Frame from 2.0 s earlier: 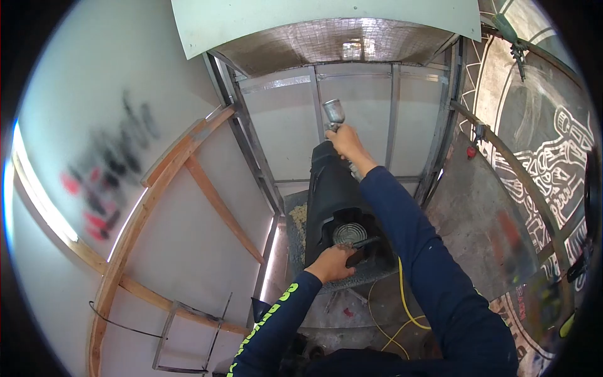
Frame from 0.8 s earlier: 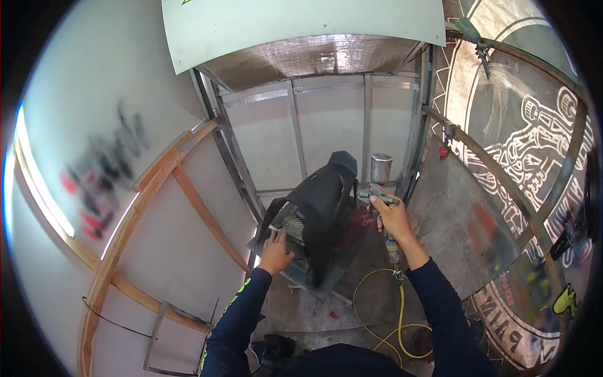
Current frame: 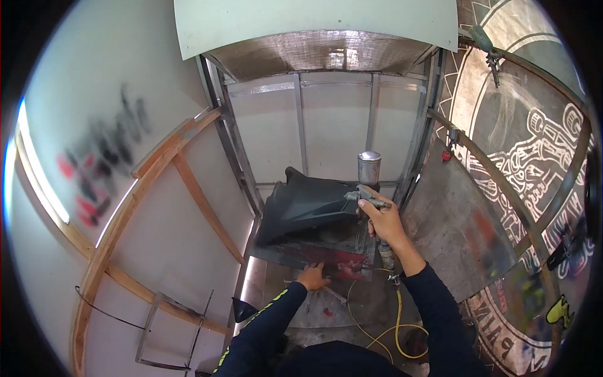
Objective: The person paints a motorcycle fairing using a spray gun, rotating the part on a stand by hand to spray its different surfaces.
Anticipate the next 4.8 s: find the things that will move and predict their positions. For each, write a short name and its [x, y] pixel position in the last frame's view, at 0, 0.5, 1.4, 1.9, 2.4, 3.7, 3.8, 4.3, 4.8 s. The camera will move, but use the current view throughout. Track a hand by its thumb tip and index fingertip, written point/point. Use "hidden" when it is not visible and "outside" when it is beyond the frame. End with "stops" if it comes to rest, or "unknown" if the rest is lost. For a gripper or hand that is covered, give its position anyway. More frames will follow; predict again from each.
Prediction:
metal spray gun with cup and yellow hose: [368, 195] [358, 190] [341, 165] [338, 158] [288, 160] [295, 146] [310, 145] [373, 169] [380, 192]
left hand: [329, 279]/[322, 259] [308, 286]/[295, 263] unknown
right hand: [361, 199]/[361, 186] [349, 193]/[349, 178] [331, 165]/[333, 166] [328, 161]/[332, 155] [279, 164]/[282, 167] [285, 149]/[291, 158] [301, 146]/[306, 154] [363, 165]/[367, 172] [372, 192]/[373, 182]

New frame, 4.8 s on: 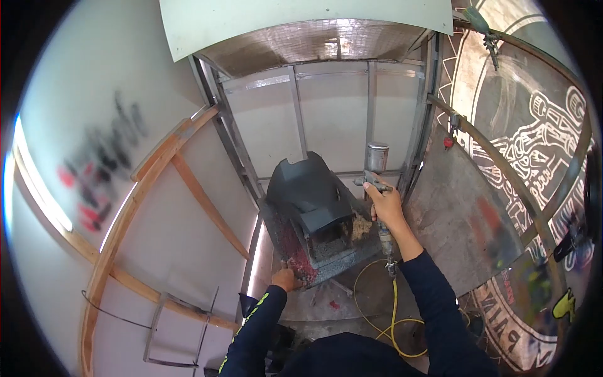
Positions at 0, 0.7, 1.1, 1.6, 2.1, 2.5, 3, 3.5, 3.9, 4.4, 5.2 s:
metal spray gun with cup and yellow hose: [375, 183] [377, 235] [406, 220] [395, 234] [390, 228] [369, 223] [357, 219] [352, 221] [351, 222] [347, 228] [367, 230]
black motorcycle fairing: [307, 191] [304, 191] [305, 191] [305, 192] [308, 196] [315, 196] stops
left hand: [304, 282]/[288, 257] [320, 283]/[299, 261] [320, 281]/[299, 268] [324, 283]/[311, 267] [328, 288]/[329, 269] [285, 280]/[279, 263] [291, 289]/[289, 273] [291, 235]/[271, 211] [295, 241]/[275, 218] [294, 254]/[277, 231] [316, 213]/[298, 191]
right hand: [366, 183]/[368, 172] [373, 244]/[369, 226] [398, 225]/[398, 210] [388, 241]/[386, 222] [383, 234]/[385, 218] [363, 229]/[368, 213] [351, 225]/[355, 210] [346, 227]/[350, 211] [344, 227]/[348, 212] [340, 234]/[343, 219] [361, 235]/[364, 219]

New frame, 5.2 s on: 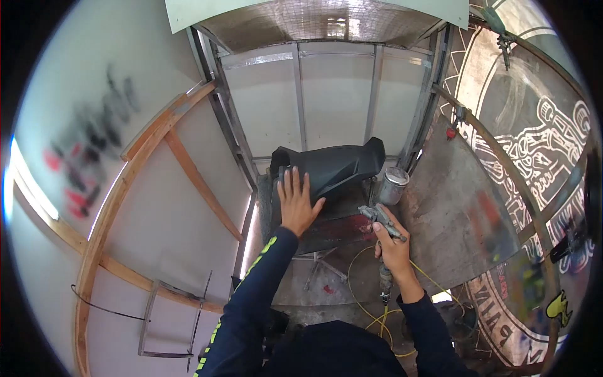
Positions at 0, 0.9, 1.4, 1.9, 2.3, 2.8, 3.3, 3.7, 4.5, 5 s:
metal spray gun with cup and yellow hose: [382, 217] [391, 220] [405, 222] [395, 217] [377, 221] [375, 216] [383, 213] [402, 214] [396, 209] [404, 201]
black motorcycle fairing: [326, 171] [326, 171] [326, 171] [326, 171] [320, 178] [320, 178] [319, 171] [318, 164] [309, 158] [309, 158]
paint-stained rotating stand: [323, 221] [323, 221] [323, 221] [323, 221] [318, 223] [315, 226] [311, 226] stops
left hand: [323, 196]/[305, 171] [322, 216]/[299, 194] [326, 211]/[303, 189] [291, 221]/[280, 204] [272, 246]/[248, 233] [283, 271]/[268, 252] [323, 289]/[318, 271] [349, 280]/[350, 260] [389, 242]/[397, 229] [410, 238]/[424, 206]
right hand: [377, 222]/[379, 205] [385, 226]/[386, 210] [402, 225]/[404, 211] [390, 220]/[394, 206] [371, 224]/[375, 208] [369, 220]/[374, 204] [378, 216]/[379, 198] [398, 219]/[398, 200] [388, 225]/[393, 200] [391, 229]/[396, 196]

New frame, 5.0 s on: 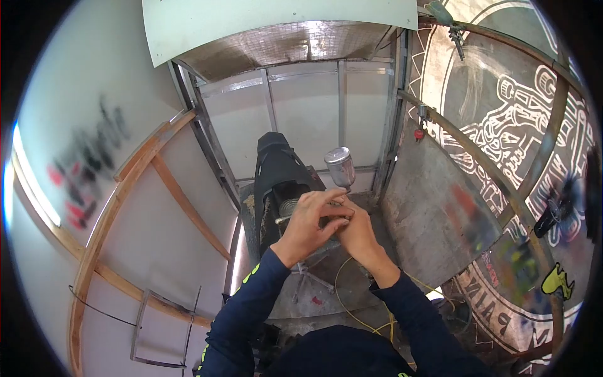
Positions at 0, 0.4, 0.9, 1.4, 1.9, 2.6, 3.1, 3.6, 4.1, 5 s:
metal spray gun with cup and yellow hose: [340, 191] [349, 187] [337, 189] [324, 185] [311, 181] [308, 181] [315, 176] [323, 174] [324, 178] [375, 162]
left hand: [343, 220]/[343, 186] [355, 215]/[348, 178] [346, 216]/[343, 183] [326, 211]/[329, 177] [310, 209]/[313, 172] [304, 208]/[307, 174] [314, 204]/[319, 170] [323, 202]/[329, 168] [326, 206]/[331, 173] [352, 232]/[354, 214]
right hand: [332, 217]/[331, 187] [337, 207]/[339, 180] [329, 208]/[327, 197] [317, 208]/[315, 185] [302, 202]/[303, 178] [299, 203]/[298, 187] [307, 199]/[306, 175] [315, 196]/[313, 183] [317, 199]/[315, 186] [365, 164]/[369, 149]

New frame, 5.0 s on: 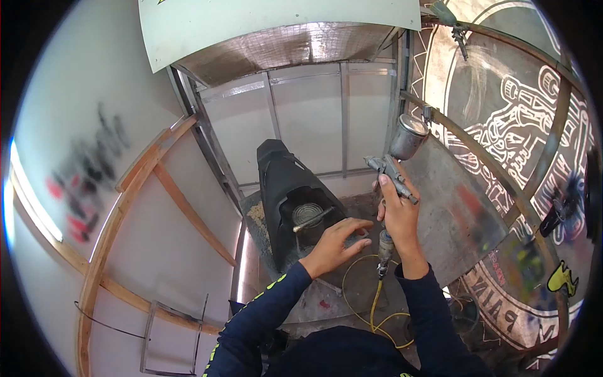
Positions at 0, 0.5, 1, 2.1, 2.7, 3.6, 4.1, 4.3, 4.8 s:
metal spray gun with cup and yellow hose: [392, 172] [398, 171] [409, 172] [401, 184] [374, 195] [331, 202] [329, 196] [330, 191] [323, 192]
left hand: [369, 243]/[370, 224] [384, 225]/[387, 223] unknown
right hand: [383, 175]/[385, 158] [389, 175]/[393, 156] [400, 176]/[403, 158] [394, 189]/[399, 173] [364, 198]/[368, 181] [321, 205]/[324, 192] [321, 200]/[324, 189] [323, 194]/[326, 181] [318, 194]/[318, 195]

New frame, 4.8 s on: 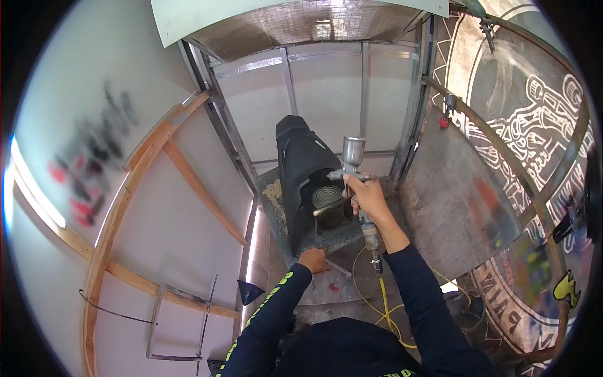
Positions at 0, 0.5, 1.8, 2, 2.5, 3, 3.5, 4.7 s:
metal spray gun with cup and yellow hose: [351, 174] [358, 183] [379, 183] [389, 192] [391, 194] [394, 226] [394, 217] [364, 238]
black motorcycle fairing: [305, 163] [307, 163] [304, 164] [305, 164] [311, 166] [315, 167] [314, 165] [317, 174]
left hand: [328, 267]/[323, 248] [323, 268]/[318, 250] [341, 270]/[343, 245] [338, 267]/[339, 247] [332, 268]/[328, 253] [323, 272]/[317, 253] [320, 273]/[315, 253] [326, 293]/[320, 262]
right hand: [346, 176]/[344, 178] [349, 183]/[353, 194] [372, 182]/[376, 172] [380, 190]/[385, 179] [384, 194]/[385, 182] [388, 227]/[390, 218] [386, 215]/[386, 207] [359, 244]/[359, 228]

